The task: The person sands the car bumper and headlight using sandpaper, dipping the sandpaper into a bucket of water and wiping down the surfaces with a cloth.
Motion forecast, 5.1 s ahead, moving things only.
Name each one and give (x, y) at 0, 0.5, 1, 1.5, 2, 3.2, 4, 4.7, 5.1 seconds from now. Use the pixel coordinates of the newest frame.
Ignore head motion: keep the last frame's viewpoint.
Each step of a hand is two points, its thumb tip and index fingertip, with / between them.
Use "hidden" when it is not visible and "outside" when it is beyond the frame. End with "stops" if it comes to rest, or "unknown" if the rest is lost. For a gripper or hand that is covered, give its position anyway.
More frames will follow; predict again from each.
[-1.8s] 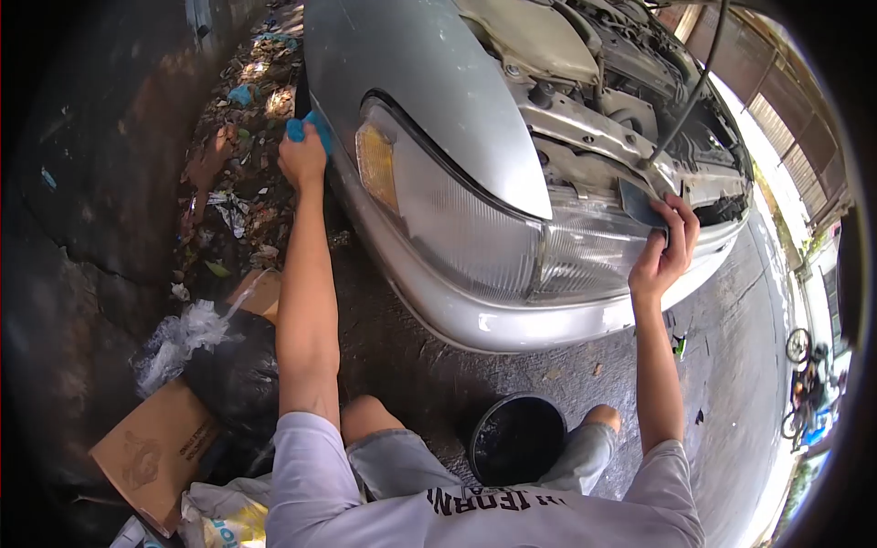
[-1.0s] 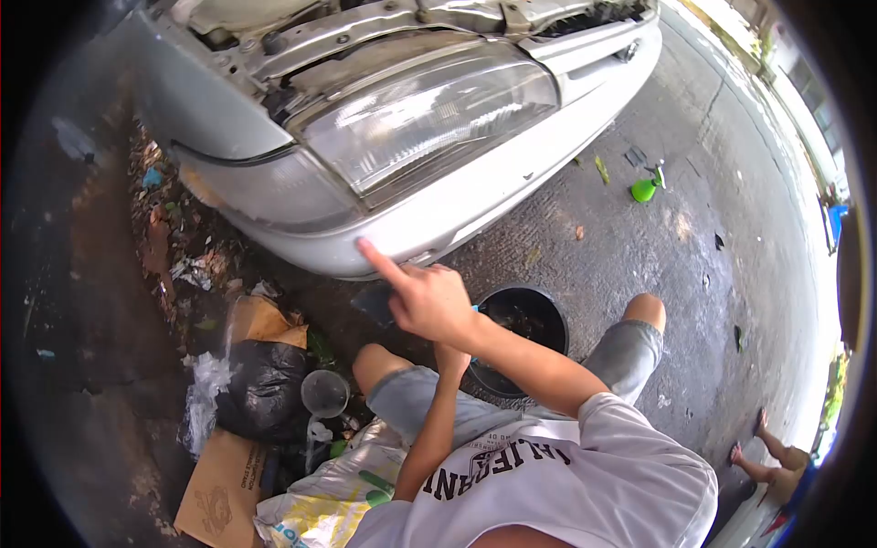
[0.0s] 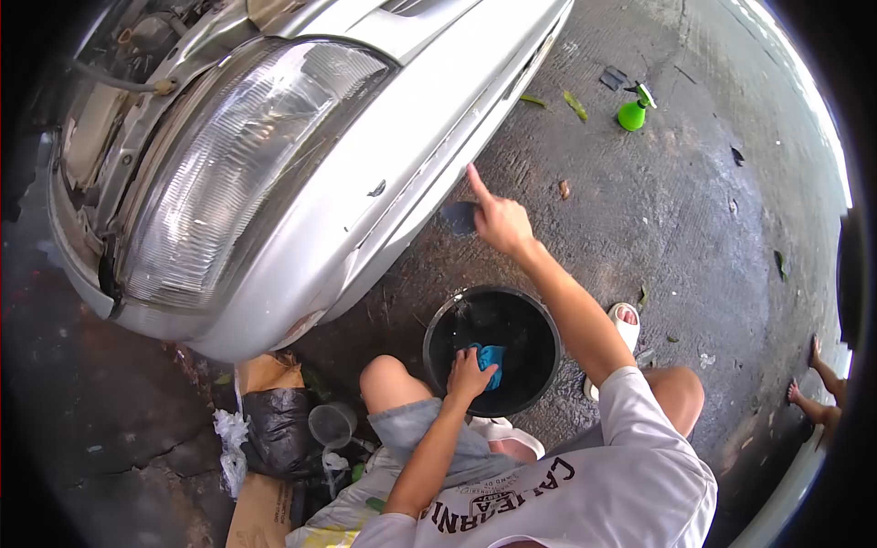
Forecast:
dark gray sandpaper piece: (460, 216) (502, 173) (375, 313) (402, 273) (474, 223) (338, 312) (344, 310) (378, 285) (384, 277)
left hand: (493, 365)/(473, 346) (508, 355)/(485, 331) (508, 356)/(494, 335) (331, 324)/(292, 327) (349, 309)/(311, 326) (420, 328)/(412, 325) (410, 343)/(403, 340) (409, 341)/(404, 335) (403, 348)/(400, 342)
right hand: (480, 214)/(472, 165) (519, 169)/(509, 129) (393, 310)/(409, 258) (419, 269)/(435, 220) (487, 219)/(494, 211) (374, 304)/(340, 316) (387, 307)/(353, 312) (406, 288)/(374, 285) (410, 281)/(377, 278)

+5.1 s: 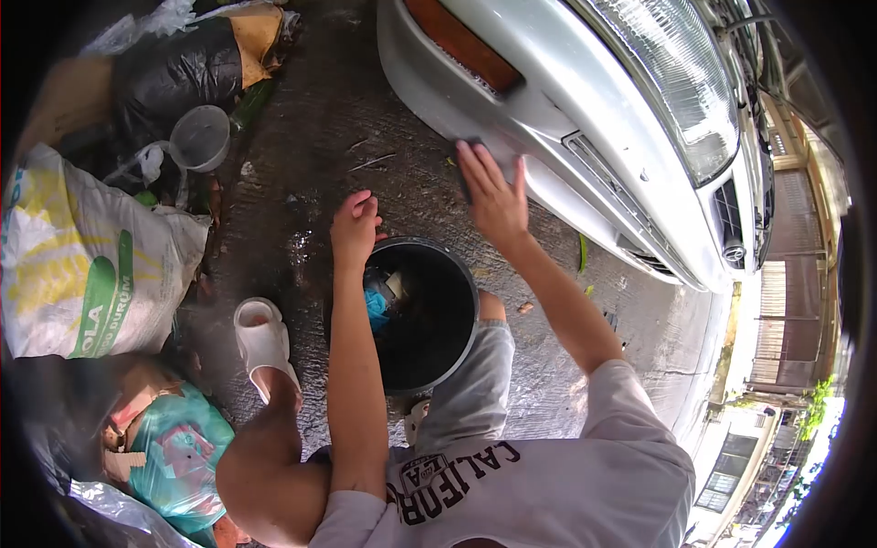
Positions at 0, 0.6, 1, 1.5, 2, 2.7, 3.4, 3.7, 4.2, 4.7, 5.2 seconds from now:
dark gray sandpaper piece: (469, 162) (416, 107) (421, 116) (443, 137) (487, 179) (538, 282) (389, 121) (482, 144) (404, 71) (512, 161) (418, 81)
left hand: (372, 199)/(369, 193) (377, 198)/(370, 195) (389, 207)/(377, 200) (387, 206)/(375, 197) (396, 217)/(387, 206) (530, 287)/(516, 249) (411, 153)/(379, 119) (513, 158)/(468, 137) (465, 105)/(417, 94) (519, 161)/(478, 138) (456, 109)/(412, 88)
right hand: (467, 191)/(467, 154) (428, 158)/(421, 116) (426, 151)/(420, 109) (454, 169)/(439, 132) (500, 211)/(487, 171) (543, 274)/(553, 246) (724, 200)/(733, 190) (717, 195)/(725, 186) stops

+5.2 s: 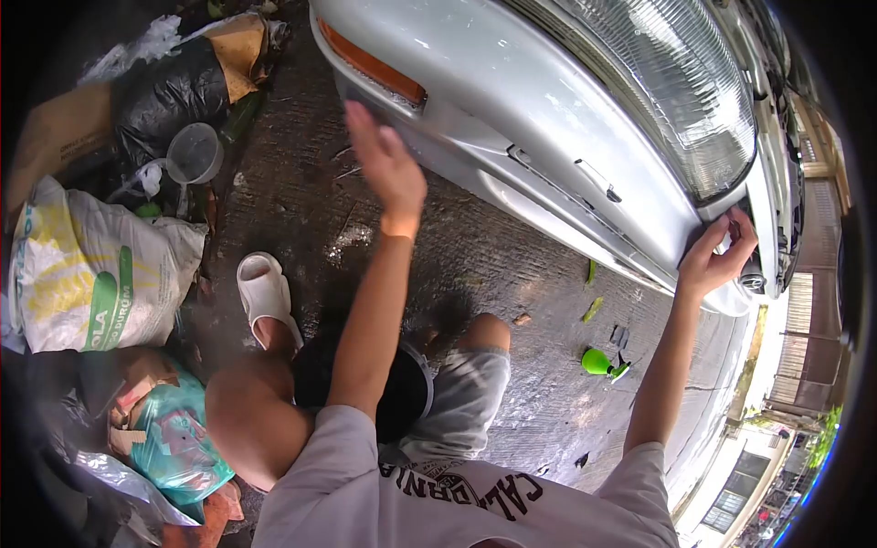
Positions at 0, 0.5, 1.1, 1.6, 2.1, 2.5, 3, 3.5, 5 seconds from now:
dark gray sandpaper piece: (352, 99) (440, 158) (436, 158) (330, 85) (365, 113) (382, 126) (454, 168) (421, 149) (335, 91)
left hand: (392, 125)/(353, 105) (441, 167)/(405, 138) (461, 183)/(431, 149) (353, 113)/(349, 94) (418, 152)/(388, 129) (417, 140)/(374, 122) (478, 188)/(447, 158) (446, 175)/(423, 147) (351, 101)/(337, 84)

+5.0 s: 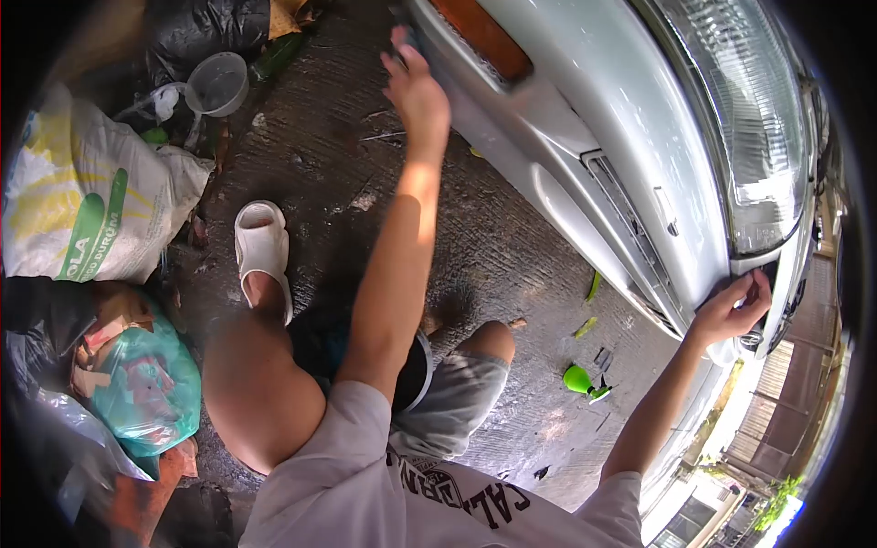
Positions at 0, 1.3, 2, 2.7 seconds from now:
dark gray sandpaper piece: (408, 41) (412, 83) (533, 345) (543, 391)
left hand: (429, 55)/(408, 36) (424, 75)/(416, 65) (548, 279)/(536, 246) (547, 209)/(541, 167)
right hand: (751, 277)/(758, 272) (753, 279)/(758, 275) (521, 353)/(543, 336) (536, 395)/(557, 386)

